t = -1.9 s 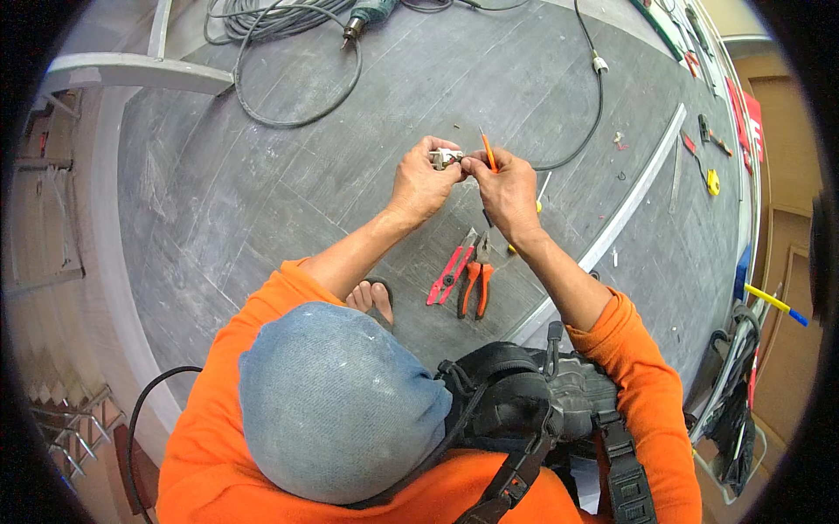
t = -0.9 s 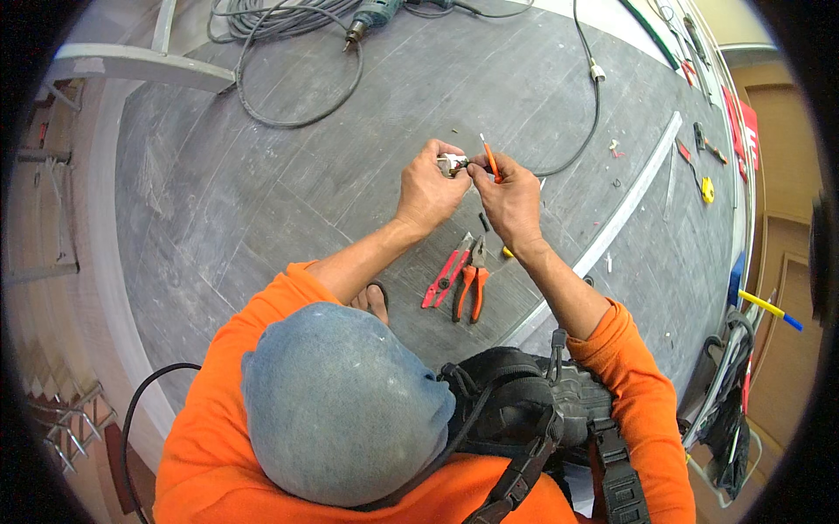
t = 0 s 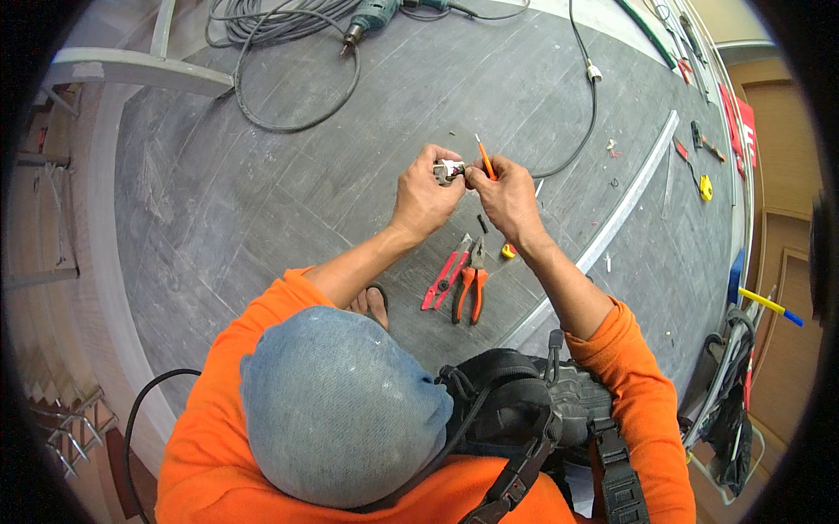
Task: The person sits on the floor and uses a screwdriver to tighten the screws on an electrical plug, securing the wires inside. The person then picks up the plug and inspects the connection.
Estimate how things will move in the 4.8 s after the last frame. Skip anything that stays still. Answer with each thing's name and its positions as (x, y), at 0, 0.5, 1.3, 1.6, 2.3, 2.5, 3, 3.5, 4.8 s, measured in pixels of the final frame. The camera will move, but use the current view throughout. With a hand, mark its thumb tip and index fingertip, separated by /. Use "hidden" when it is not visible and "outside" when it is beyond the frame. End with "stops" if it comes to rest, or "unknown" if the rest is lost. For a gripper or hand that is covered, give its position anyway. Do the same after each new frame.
white electrical plug: (448, 170) (450, 167) (438, 162) (437, 162) (436, 163) (429, 157) (435, 164) (442, 165) (441, 157)
thin orange screwdriver: (486, 160) (489, 159) (481, 163) (486, 180) (471, 169) (489, 162) hidden hidden hidden
red and yellow screwdriver: (509, 249) (509, 249) (509, 249) (509, 249) (509, 249) (509, 249) (523, 219) (515, 203) (505, 192)
left hand: (463, 175)/(450, 159) (462, 174)/(451, 159) (453, 170)/(441, 156) (451, 171)/(440, 155) (449, 173)/(438, 157) (444, 168)/(433, 155) (445, 172)/(436, 159) (455, 171)/(445, 159) (454, 162)/(443, 151)
right hand: (470, 170)/(475, 171) (472, 169)/(474, 164) (490, 182)/(493, 176) (490, 190)/(486, 175) (488, 190)/(477, 169) (501, 176)/(499, 164) (512, 223)/(535, 224) (523, 223)/(531, 202) (515, 213)/(521, 190)

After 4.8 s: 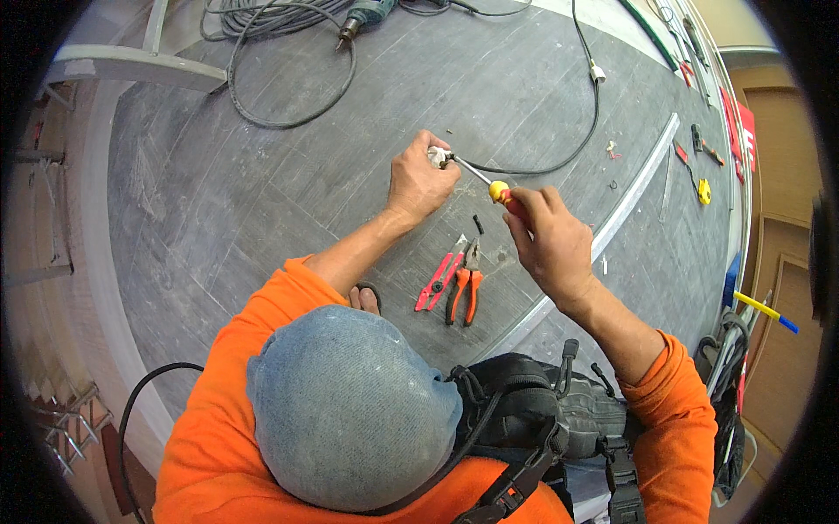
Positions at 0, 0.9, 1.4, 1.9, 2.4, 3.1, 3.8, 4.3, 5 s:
white electrical plug: (438, 156) (436, 153) (427, 157) (425, 159) (411, 168) (408, 184) (460, 181) (465, 184) (469, 185)
red and yellow screwdriver: (503, 195) (502, 194) (497, 193) (494, 188) (488, 120) (469, 122) (522, 180) (513, 186) (516, 184)
left hand: (451, 162)/(441, 150) (448, 156)/(438, 144) (435, 160)/(427, 147) (437, 161)/(428, 148) (430, 174)/(428, 165) (420, 166)/(426, 172) (471, 161)/(478, 171) (475, 163)/(478, 171) (484, 166)/(481, 176)
right hand: (514, 216)/(520, 193) (505, 198)/(511, 208) (504, 187)/(501, 208) (488, 186)/(498, 202) (485, 133)/(490, 126) (464, 144)/(465, 138) (491, 186)/(492, 184) (489, 189)/(492, 185) (493, 182)/(497, 175)

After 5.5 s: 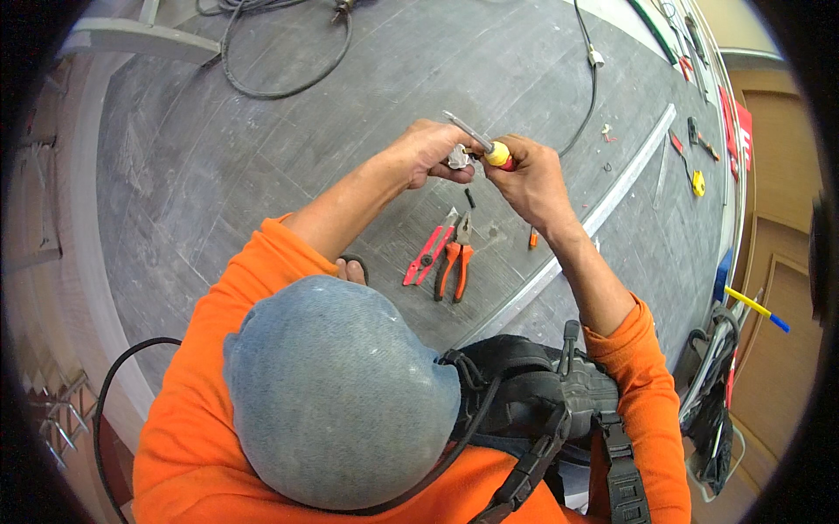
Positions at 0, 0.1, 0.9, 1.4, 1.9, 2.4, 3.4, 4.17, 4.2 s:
white electrical plug: (459, 157) (459, 155) (455, 157) (445, 166) (441, 169) (436, 166) (425, 167) stops
red and yellow screwdriver: (497, 155) (502, 148) (497, 140) (493, 148) (487, 159) (487, 163) (494, 169) (487, 176) (484, 171)
left hand: (477, 141)/(476, 149) (476, 138)/(475, 146) (472, 137)/(470, 148) (467, 146)/(465, 157) (457, 154)/(457, 160) (453, 151)/(451, 157) (443, 155)/(440, 158) stops
right hand: (487, 161)/(488, 151) (486, 158)/(488, 148) (476, 154)/(485, 155) (464, 160)/(472, 167) (458, 167)/(470, 178) (457, 165)/(471, 182) (511, 183)/(503, 165) (491, 174)/(503, 166) (492, 174)/(505, 165)

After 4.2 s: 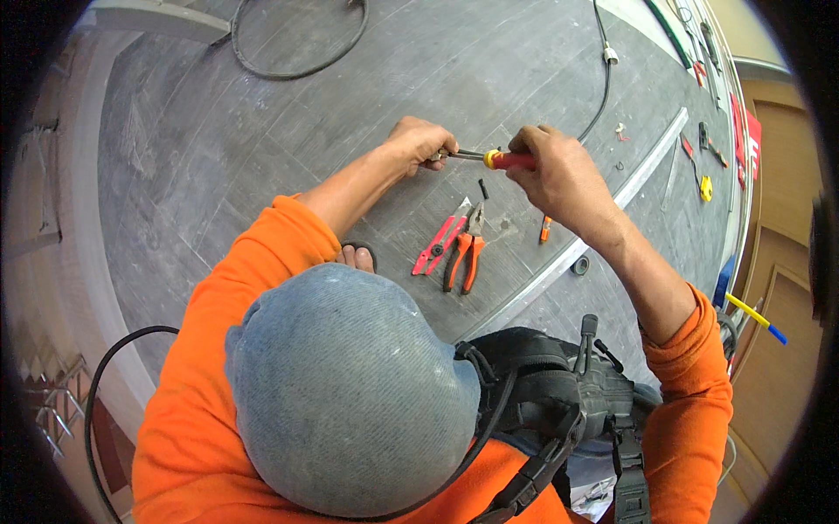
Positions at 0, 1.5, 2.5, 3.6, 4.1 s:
white electrical plug: (439, 155) (429, 163) (420, 161) stops
black power cable: (595, 119) (586, 124) (570, 122) stops
red and yellow screwdriver: (502, 160) (474, 165) (455, 174) (470, 181) (468, 180)
left hand: (455, 146)/(450, 148) (442, 151)/(433, 157) (422, 173)/(421, 154) (423, 175)/(428, 150) (421, 174)/(427, 149)
right hand: (510, 163)/(522, 155) (482, 174)/(496, 165) (469, 194)/(471, 180) (472, 190)/(481, 190) (466, 193)/(476, 191)

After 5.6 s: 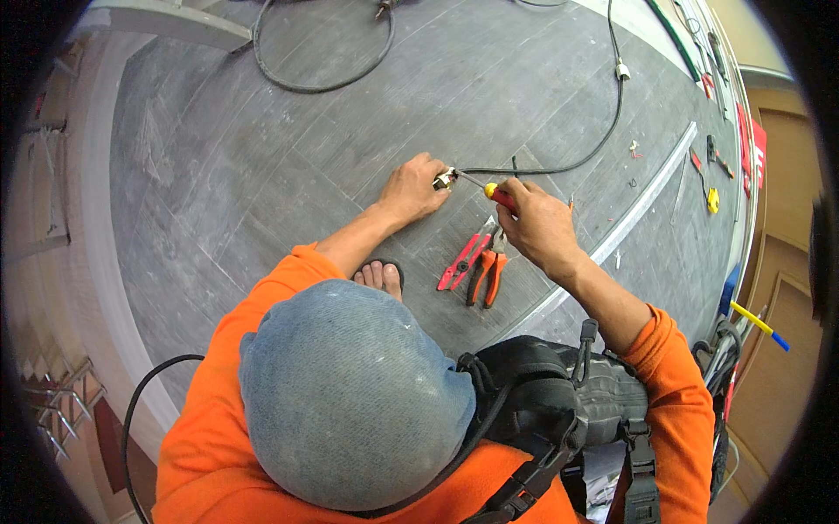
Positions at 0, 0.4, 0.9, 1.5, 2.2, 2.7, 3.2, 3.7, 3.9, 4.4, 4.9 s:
black power cable: (594, 152) (595, 151) (597, 145) stops
red and yellow screwdriver: (497, 194) (497, 195) (484, 182) (503, 183) (495, 182) (494, 184) (494, 184) (491, 180) (490, 177) (503, 183) (502, 188)
right hand: (504, 206)/(508, 192) (507, 207)/(508, 195) (497, 204)/(492, 187) (511, 194)/(509, 179) (515, 200)/(503, 179) (514, 202)/(500, 182) (513, 203)/(499, 181) (509, 205)/(497, 180) (508, 205)/(493, 181) (506, 192)/(507, 181) (509, 198)/(506, 183)

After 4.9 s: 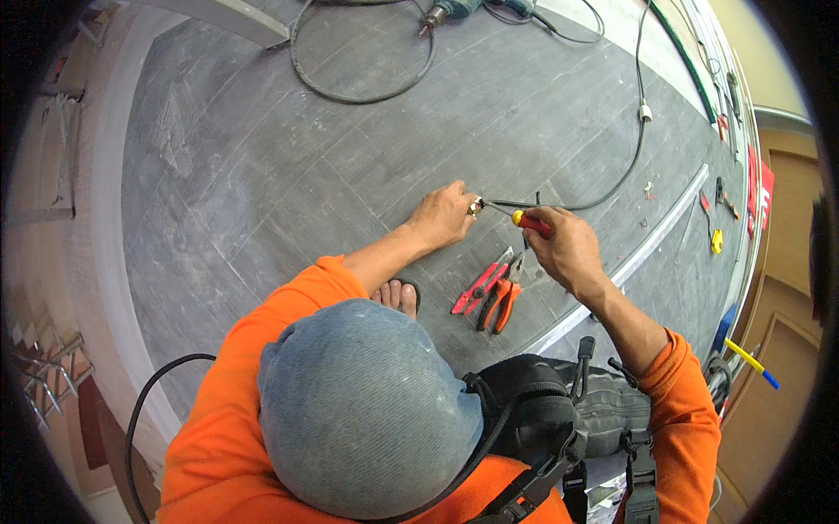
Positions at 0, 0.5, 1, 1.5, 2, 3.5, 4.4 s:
red and yellow screwdriver: (526, 221) (516, 213) (515, 209) (524, 216) (515, 214) (515, 207) (530, 225)
right hand: (531, 232)/(530, 217) (528, 239)/(520, 219) (528, 222)/(529, 208) (531, 222)/(535, 207) (526, 235)/(529, 218) (518, 207)/(527, 213) (535, 238)/(539, 224)

